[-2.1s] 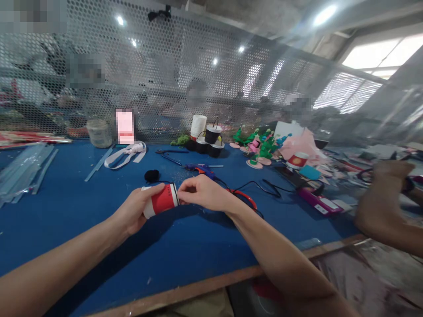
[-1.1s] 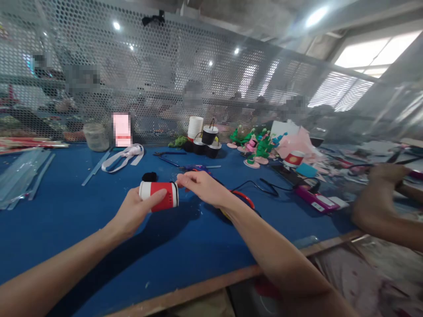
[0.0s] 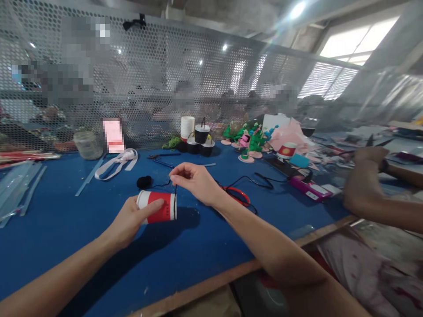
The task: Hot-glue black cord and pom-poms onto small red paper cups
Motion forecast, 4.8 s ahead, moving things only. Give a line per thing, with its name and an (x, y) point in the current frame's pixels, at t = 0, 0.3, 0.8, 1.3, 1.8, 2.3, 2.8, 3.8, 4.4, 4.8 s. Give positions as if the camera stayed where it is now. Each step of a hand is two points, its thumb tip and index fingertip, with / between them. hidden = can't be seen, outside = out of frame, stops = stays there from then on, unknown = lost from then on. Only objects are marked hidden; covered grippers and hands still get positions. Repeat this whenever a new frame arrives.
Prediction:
red and white paper cup: (157, 207) (158, 207) (157, 206) (157, 206) (156, 204) (156, 206) (157, 205) (153, 201) (153, 199) (150, 198)
blue hot glue gun: (193, 169) (193, 169) (193, 169) (193, 169) (193, 169) (193, 169) (193, 169) (193, 169) (194, 171) (192, 157)
black cord: (175, 191) (175, 192) (175, 193) (174, 194) (172, 193) (170, 187) (172, 193) (159, 206) (160, 200) (159, 199)
left hand: (167, 199)/(165, 203) (168, 201)/(164, 204) (166, 201)/(163, 205) (166, 201)/(163, 204) (166, 209)/(164, 208) (162, 214)/(164, 215) (162, 218)/(168, 211) (160, 191)/(160, 193) (160, 191)/(160, 193) (158, 188)/(156, 190)
right hand: (170, 178)/(171, 177) (171, 179)/(171, 179) (170, 184)/(169, 184) (169, 186)/(168, 187) (167, 185)/(168, 185) (166, 184)/(166, 182) (162, 185)/(175, 193) (161, 186)/(149, 192) (201, 179)/(201, 181) (201, 170)/(197, 167)

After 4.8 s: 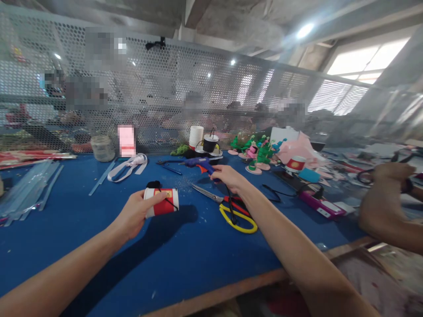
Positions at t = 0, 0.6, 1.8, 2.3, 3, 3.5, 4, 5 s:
blue hot glue gun: (201, 164) (202, 175) (205, 189) (205, 187) (207, 189) (207, 190) (207, 188) (207, 185)
left hand: (170, 192)/(167, 194) (167, 189)/(166, 192) (162, 185)/(166, 186) (163, 186)/(166, 189) (163, 187)/(167, 187) (163, 187)/(168, 188) (166, 189)/(169, 192) (168, 190)/(165, 191)
right hand: (210, 177)/(205, 174) (201, 194)/(198, 191) (200, 202)/(207, 205) (199, 201)/(206, 205) (202, 203)/(212, 207) (202, 205)/(213, 207) (202, 202)/(212, 207) (202, 197)/(211, 206)

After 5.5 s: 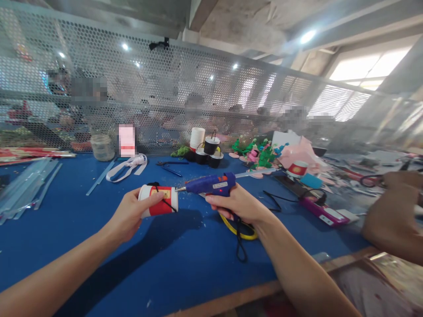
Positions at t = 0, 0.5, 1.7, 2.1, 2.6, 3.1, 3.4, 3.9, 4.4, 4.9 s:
blue hot glue gun: (211, 184) (212, 183) (210, 190) (211, 190) (212, 186) (213, 183) (212, 185) (210, 191) stops
right hand: (204, 197)/(212, 204) (205, 197)/(212, 205) (203, 205)/(211, 211) (204, 204)/(212, 209) (204, 200)/(211, 205) (205, 196)/(214, 205) (203, 198)/(208, 203) (204, 207)/(212, 210) stops

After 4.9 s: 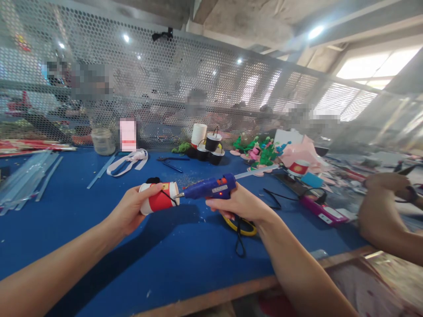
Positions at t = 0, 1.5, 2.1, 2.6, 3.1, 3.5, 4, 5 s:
blue hot glue gun: (211, 188) (212, 188) (214, 180) (212, 186) (211, 187) (215, 169) (214, 172) (218, 177)
left hand: (166, 184)/(168, 186) (167, 187)/(168, 188) (170, 189)/(168, 188) (166, 186)/(167, 187) (165, 186)/(167, 186) (170, 190)/(166, 189) (171, 192)/(167, 190) (173, 191)/(172, 196)
right hand: (205, 203)/(214, 206) (205, 203)/(214, 208) (206, 192)/(214, 200) (205, 201)/(213, 206) (206, 204)/(214, 208) (209, 182)/(212, 186) (211, 175)/(214, 181) (171, 204)/(175, 206)

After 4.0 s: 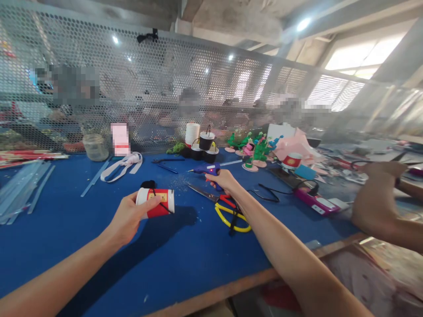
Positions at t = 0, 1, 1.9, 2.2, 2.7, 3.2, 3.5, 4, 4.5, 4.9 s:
red and white paper cup: (156, 202) (158, 207) (163, 212) (163, 212) (163, 211) (163, 211) (164, 211) (164, 211) (159, 208) (159, 209)
black cord: (165, 207) (164, 202) (177, 199) (178, 196) (179, 196) (179, 196) (180, 198) (180, 200) (174, 202) (174, 203)
left hand: (164, 197)/(160, 195) (165, 195)/(165, 199) (169, 199)/(170, 205) (170, 200)/(171, 204) (169, 199)/(171, 203) (170, 199)/(171, 203) (169, 199)/(172, 202) (171, 200)/(172, 202) (165, 195)/(163, 199) (166, 196)/(163, 200)
right hand: (206, 175)/(209, 181) (164, 208)/(168, 210) (172, 194)/(171, 193) (174, 193)/(174, 191) (176, 192)/(175, 190) (177, 191)/(175, 190) (177, 193)/(176, 191) (176, 195)/(175, 194) (179, 198)/(179, 204) (177, 205)/(177, 210)

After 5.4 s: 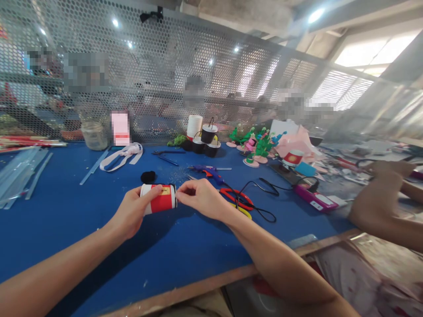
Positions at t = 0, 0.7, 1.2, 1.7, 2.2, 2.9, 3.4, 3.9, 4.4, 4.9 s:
right hand: (178, 195)/(176, 201) (178, 200)/(177, 204) (178, 196)/(177, 203) (178, 201)/(178, 204) (180, 189)/(179, 192) (175, 187)/(179, 196) (175, 199)/(178, 200) (173, 197)/(177, 198) (173, 197)/(178, 199) (181, 182)/(181, 185)

